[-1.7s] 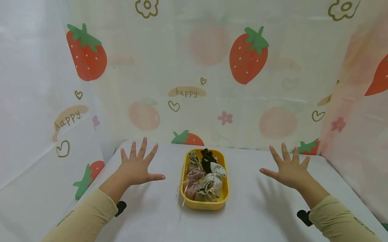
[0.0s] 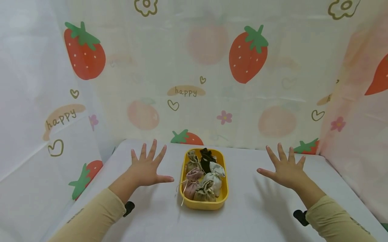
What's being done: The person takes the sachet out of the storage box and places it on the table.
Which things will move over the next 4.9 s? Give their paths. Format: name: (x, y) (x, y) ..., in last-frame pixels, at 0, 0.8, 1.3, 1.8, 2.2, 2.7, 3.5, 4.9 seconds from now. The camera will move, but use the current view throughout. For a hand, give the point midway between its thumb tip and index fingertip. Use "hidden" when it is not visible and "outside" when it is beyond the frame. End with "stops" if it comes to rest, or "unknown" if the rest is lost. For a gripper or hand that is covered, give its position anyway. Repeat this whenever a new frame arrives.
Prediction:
left hand: (169, 159) (184, 170) (187, 176) stops

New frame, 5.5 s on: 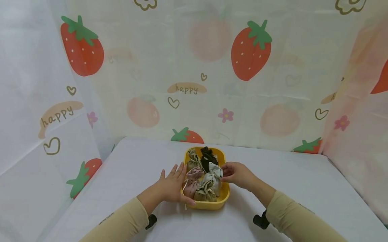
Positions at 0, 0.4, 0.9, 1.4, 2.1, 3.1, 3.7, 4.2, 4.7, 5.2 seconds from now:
white drawstring sachet: (214, 177) (214, 178) (213, 178) (215, 175) (219, 169) (235, 162) (246, 164) (248, 170) (250, 176) (251, 176)
right hand: (215, 171) (214, 171) (217, 171) (218, 166) (222, 157) (237, 149) (248, 152) (250, 157) (252, 164) (253, 164)

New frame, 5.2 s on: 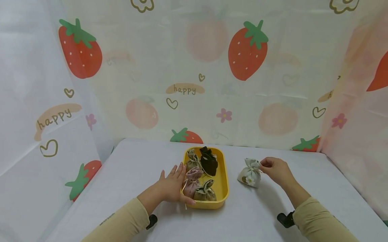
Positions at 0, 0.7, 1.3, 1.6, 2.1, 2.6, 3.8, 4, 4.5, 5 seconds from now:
khaki drawstring sachet: (205, 192) (205, 192) (205, 192) (205, 192) (205, 192) (205, 192) (205, 193) (206, 193) (209, 190) (213, 184)
right hand: (252, 163) (254, 159) (249, 157) (240, 156) (224, 161) (213, 171) (205, 182) (206, 180) (209, 175) (213, 169)

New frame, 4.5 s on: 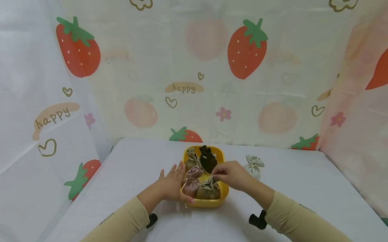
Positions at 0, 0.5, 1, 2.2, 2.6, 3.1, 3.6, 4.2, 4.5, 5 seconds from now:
khaki drawstring sachet: (209, 189) (212, 183) (222, 175) (270, 157) (279, 160) (277, 166) (271, 172) (269, 176) stops
right hand: (209, 174) (213, 168) (222, 160) (271, 141) (279, 144) (277, 150) (270, 157) (267, 161) (269, 158) (273, 153)

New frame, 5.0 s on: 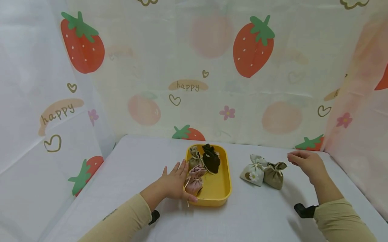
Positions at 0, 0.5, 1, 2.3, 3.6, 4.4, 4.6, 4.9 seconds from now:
pink drawstring sachet: (195, 182) (195, 182) (195, 182) (195, 182) (195, 181) (199, 180) (202, 178) (207, 173)
right hand: (277, 153) (272, 147) (252, 145) (204, 155) (197, 168) (200, 163) (202, 160) (208, 155)

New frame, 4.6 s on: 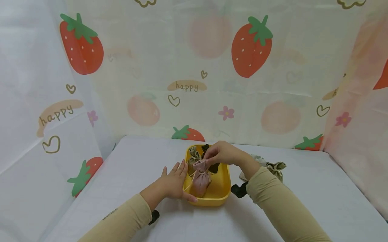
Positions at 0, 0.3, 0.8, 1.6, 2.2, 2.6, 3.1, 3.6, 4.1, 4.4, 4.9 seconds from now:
pink drawstring sachet: (201, 178) (207, 173) (220, 163) (245, 159) (271, 156) (290, 158) (303, 162) (300, 169) (296, 175) (294, 178) (294, 178)
right hand: (202, 160) (207, 156) (221, 146) (248, 143) (275, 141) (294, 142) (304, 147) (298, 156) (296, 161) stops

